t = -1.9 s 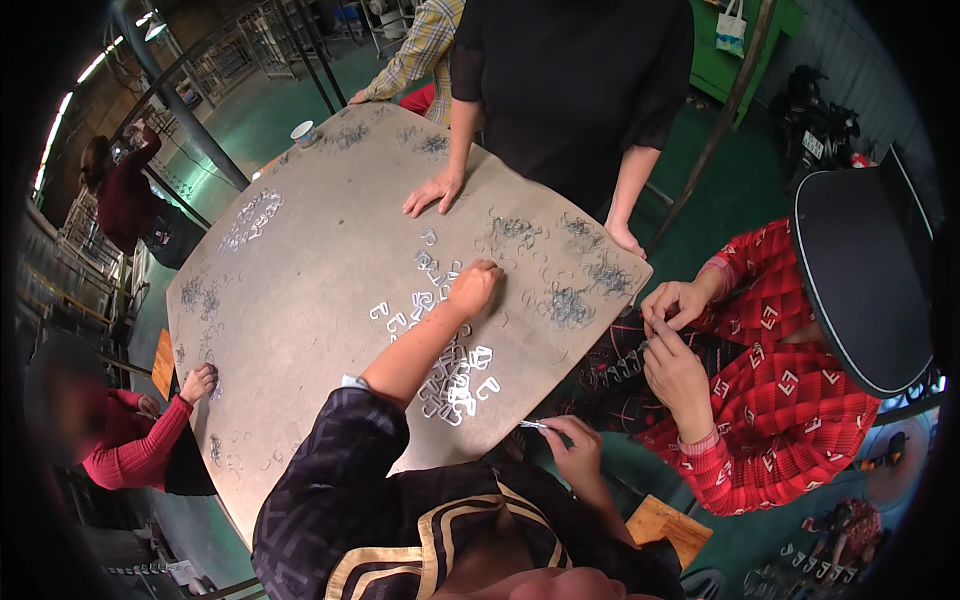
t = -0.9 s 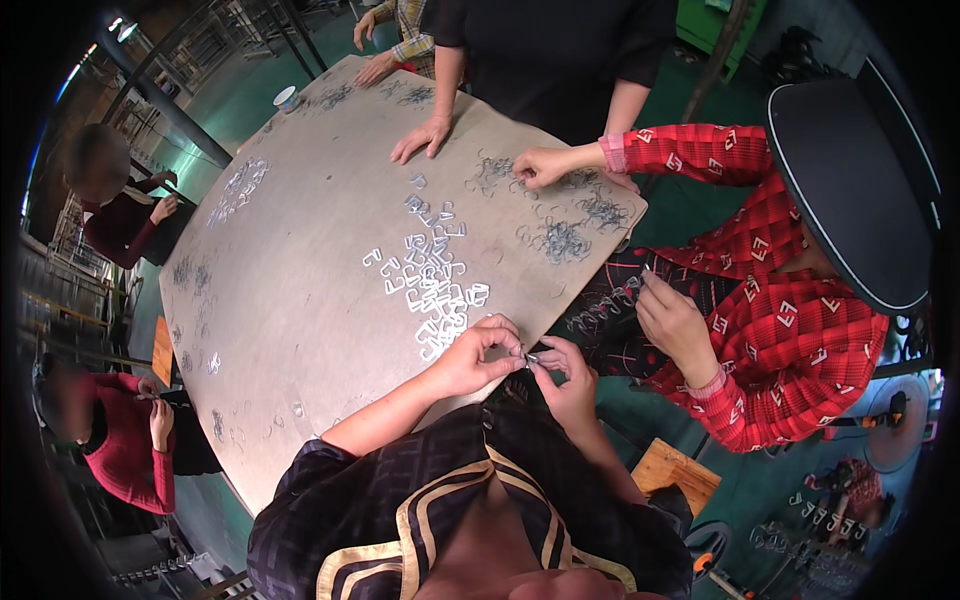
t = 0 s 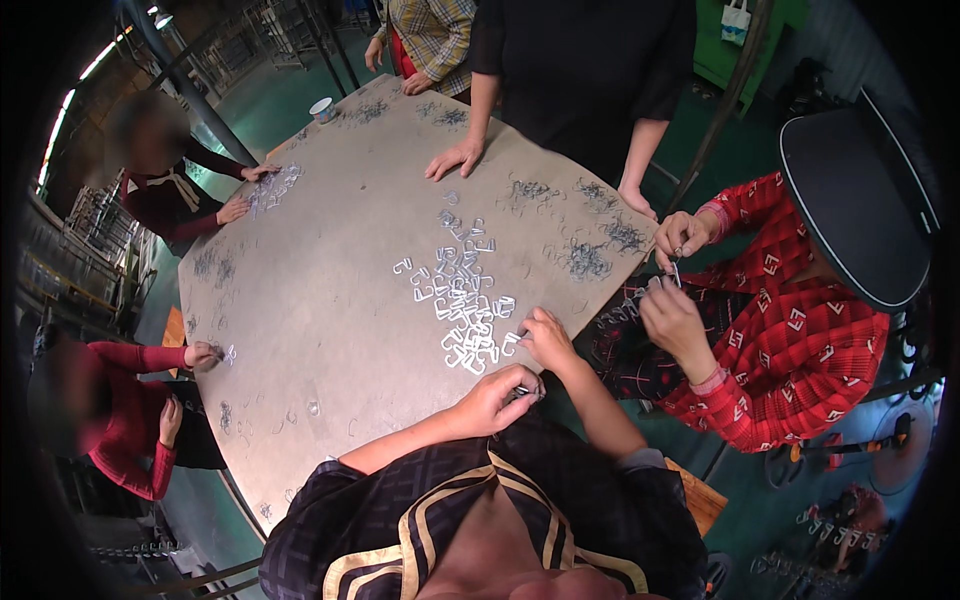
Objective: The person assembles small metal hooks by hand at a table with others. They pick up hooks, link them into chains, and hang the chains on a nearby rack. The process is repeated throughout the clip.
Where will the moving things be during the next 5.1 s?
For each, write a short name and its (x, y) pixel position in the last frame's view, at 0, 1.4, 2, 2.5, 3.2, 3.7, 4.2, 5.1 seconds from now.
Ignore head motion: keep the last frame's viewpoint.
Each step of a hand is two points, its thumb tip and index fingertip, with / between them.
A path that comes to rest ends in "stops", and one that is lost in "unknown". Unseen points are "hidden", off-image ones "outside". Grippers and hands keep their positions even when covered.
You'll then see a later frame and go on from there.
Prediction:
chain of linked metal hooks: (525, 393) (543, 385) (558, 374) (557, 365) (555, 360) (543, 377) (535, 398) (541, 374)
flat silver metal hook: (513, 342) (551, 378) hidden hidden hidden hidden hidden hidden
flat silver metal hook: hidden (523, 320) (523, 320) (523, 320) (523, 320) (523, 320) (526, 324) (553, 367)
left hand: (530, 398)/(532, 392) (540, 397)/(538, 388) (511, 321)/(511, 306) (502, 234)/(502, 232) (547, 303)/(542, 304) (537, 373)/(537, 371) (534, 398)/(535, 394) (542, 383)/(540, 378)
right hand: (522, 340)/(519, 328) (553, 383)/(560, 372) (570, 379)/(575, 365) (567, 371)/(573, 357) (564, 367)/(576, 345) (556, 376)/(565, 356) (523, 334)/(535, 313) (557, 377)/(564, 333)

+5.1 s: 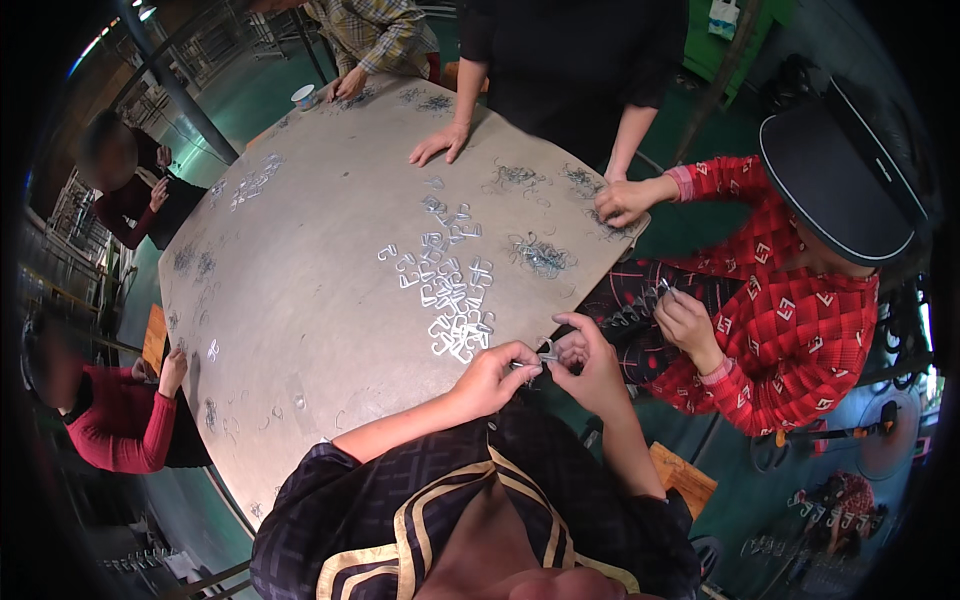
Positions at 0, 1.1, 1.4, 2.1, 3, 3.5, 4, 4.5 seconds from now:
chain of linked metal hooks: (534, 363) (548, 363) (560, 359) (568, 361) (567, 355) (553, 374) (538, 379) (546, 360)
flat silver metal hook: hidden hidden hidden hidden (510, 289) (510, 289) (512, 286) (555, 321)
left hand: (535, 372)/(532, 367) (545, 370)/(550, 361) (497, 288)/(498, 270) (547, 304)/(544, 298) (557, 363)/(558, 352) (547, 380)/(545, 375) (536, 385)/(532, 381) (542, 366)/(540, 360)
right hand: (550, 365)/(557, 322) (560, 367)/(565, 359) (574, 362)/(577, 355) (584, 364)/(589, 356) (568, 361)/(574, 356) (562, 353)/(560, 340) (511, 290)/(512, 275) (565, 325)/(564, 318)

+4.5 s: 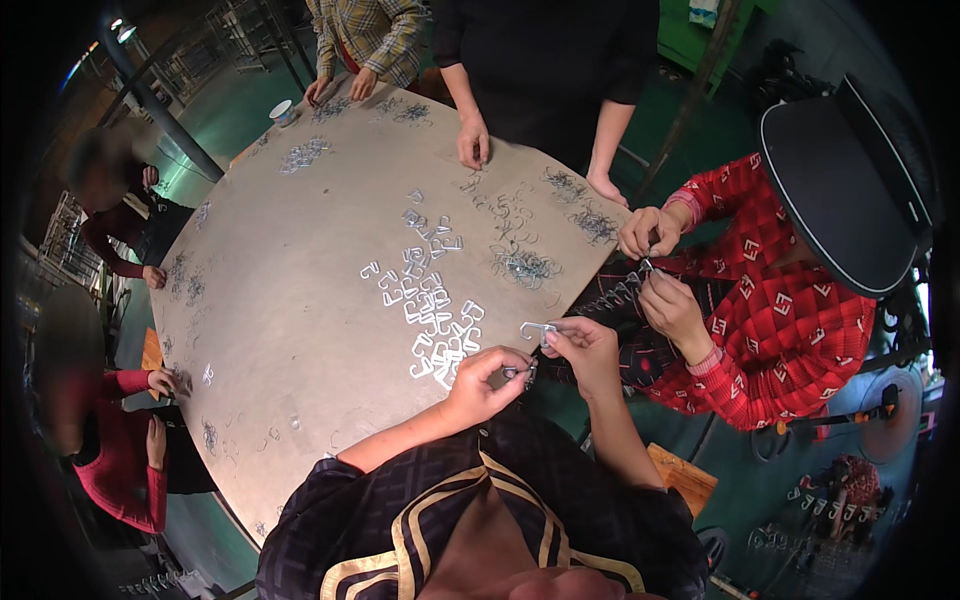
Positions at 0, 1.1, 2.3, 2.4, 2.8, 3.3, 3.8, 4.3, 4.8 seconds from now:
chain of linked metal hooks: (528, 371) (533, 382) (547, 358) (544, 357) (551, 362) (552, 368) (537, 391) (528, 444) (518, 452)
flat silver metal hook: hidden hidden hidden hidden hidden hidden hidden (480, 304) (501, 339)
left hand: (525, 377)/(522, 370) (452, 321)/(437, 297) (487, 217)/(485, 221) (495, 220)/(492, 224) (500, 224)/(497, 224) (543, 369)/(542, 361) (530, 391)/(529, 387) (541, 455)/(543, 451) (533, 463)/(535, 456)
right hand: (547, 332)/(546, 325) (557, 382)/(559, 373) (558, 361)/(559, 351) (555, 363)/(557, 352) (561, 368)/(563, 347) (557, 372)/(568, 343) (549, 333)/(547, 324) (480, 324)/(482, 301) (496, 342)/(498, 329)

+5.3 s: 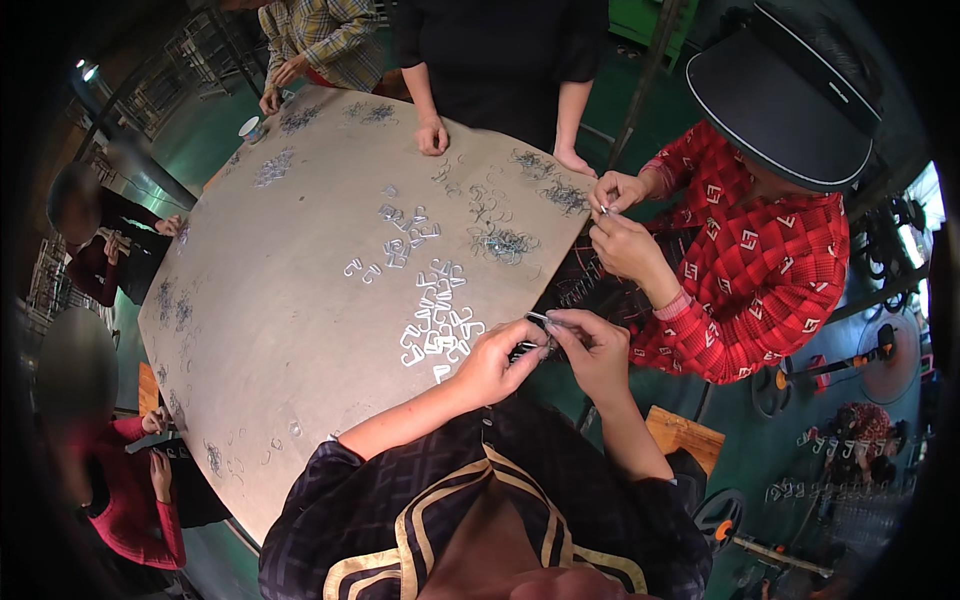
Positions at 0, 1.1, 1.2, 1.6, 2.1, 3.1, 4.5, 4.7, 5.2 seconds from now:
chain of linked metal hooks: (534, 345) (544, 331) (542, 331) (537, 332) (536, 321) (530, 387) (498, 404) (502, 399) (510, 359)
flat silver metal hook: hidden hidden hidden hidden hidden hidden hidden (448, 319) (512, 325)
thin wire link: hidden hidden hidden hidden (441, 225) (530, 386) hidden hidden hidden
left hand: (540, 353)/(540, 344) (440, 209)/(442, 207) (442, 205)/(444, 203) (454, 197)/(452, 200) (454, 233)/(455, 232) (528, 396)/(526, 391) (512, 406)/(509, 404) (517, 401)/(513, 397) (515, 363)/(510, 358)
right hand: (556, 327)/(554, 312) (562, 338)/(567, 316) (561, 338)/(566, 316) (551, 340)/(554, 316) (550, 324)/(555, 300) (517, 348)/(514, 333) (443, 356)/(440, 342) (458, 330)/(454, 319) (528, 329)/(521, 312)

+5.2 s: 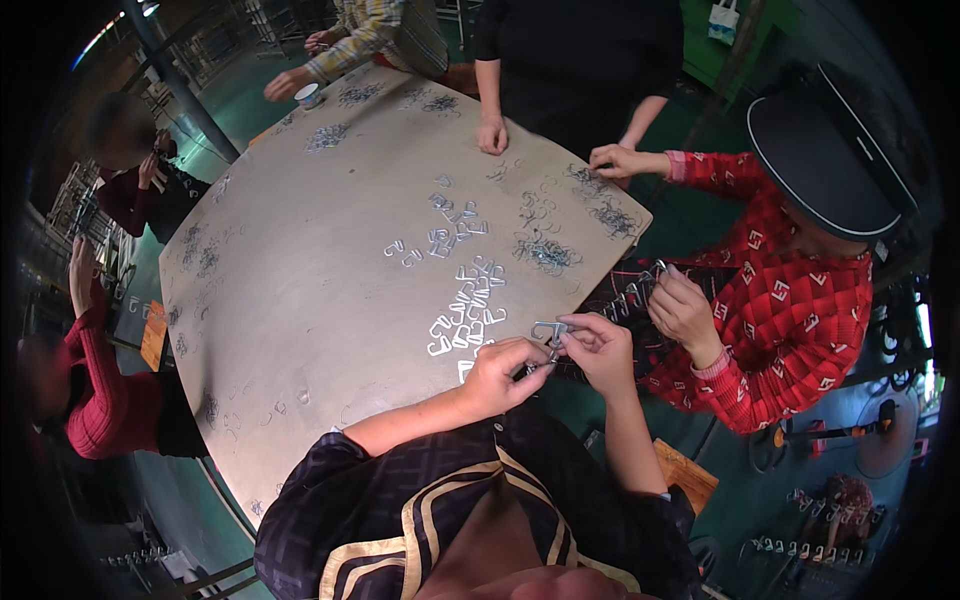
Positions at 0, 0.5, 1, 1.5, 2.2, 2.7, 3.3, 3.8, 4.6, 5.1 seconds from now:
chain of linked metal hooks: (542, 363) (558, 352) (565, 355) (584, 343) (573, 383) (540, 420) (532, 390) (559, 381) (578, 372) (570, 345)
flat silver metal hook: hidden hidden hidden hidden hidden (485, 352) (544, 332) (572, 364) hidden hidden
left hand: (546, 369)/(542, 363) (558, 370)/(557, 363) (504, 241)/(506, 241) (520, 231)/(518, 228) (575, 368)/(574, 362) (536, 425)/(527, 420) (543, 403)/(540, 393) (563, 391)/(562, 381) (512, 249)/(509, 246) (505, 248)/(505, 246)
right hand: (563, 338)/(559, 320) (577, 353)/(576, 336) (590, 354)/(596, 333) (602, 350)/(614, 325) (589, 379)/(605, 352) (499, 364)/(493, 346) (555, 337)/(557, 326) (581, 375)/(587, 362) (603, 365)/(608, 353) (586, 349)/(598, 325)

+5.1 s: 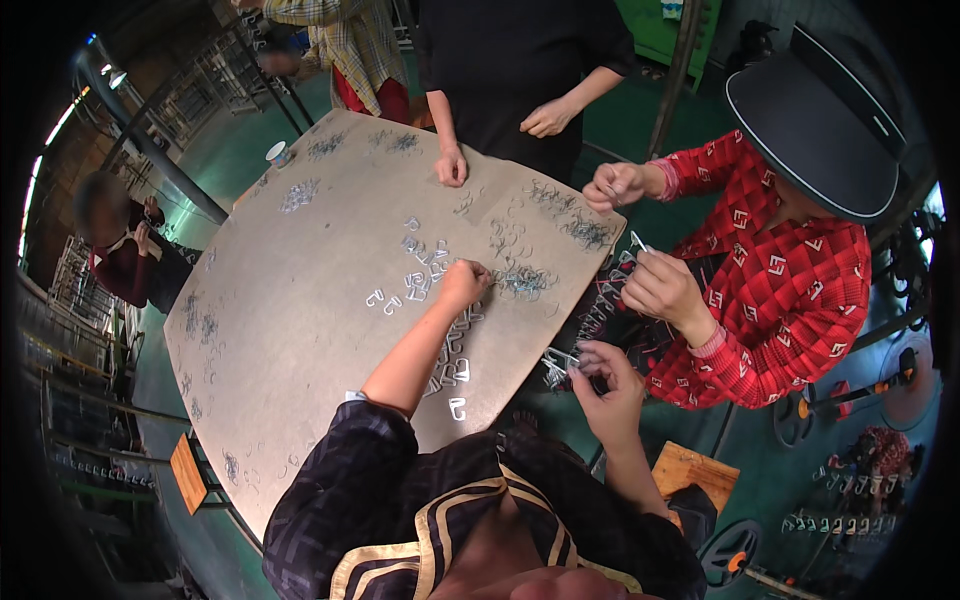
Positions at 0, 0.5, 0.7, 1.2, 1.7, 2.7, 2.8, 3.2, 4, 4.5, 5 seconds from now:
chain of linked metal hooks: (557, 369) (542, 365) (542, 366) (547, 381) (550, 389) (527, 398) (524, 405) (552, 424) (746, 507) (798, 548) hidden
thin wire link: hidden hidden hidden hidden (493, 265) (542, 370) (541, 377) (563, 374) hidden hidden hidden
left hand: (485, 277)/(485, 276) (502, 262)/(501, 261) (479, 268)/(481, 265) (486, 268)/(486, 267) (490, 270)/(487, 271) (533, 380)/(535, 373) (532, 388)/(535, 380) (523, 382)/(526, 366) (489, 402)/(498, 390) stops
right hand: (574, 369)/(581, 344) (568, 362)/(575, 337) (563, 360)/(569, 335) (567, 381)/(575, 355) (573, 383)/(587, 356) (545, 389)/(557, 362) (540, 394)/(558, 370) (552, 391)/(567, 386) unknown

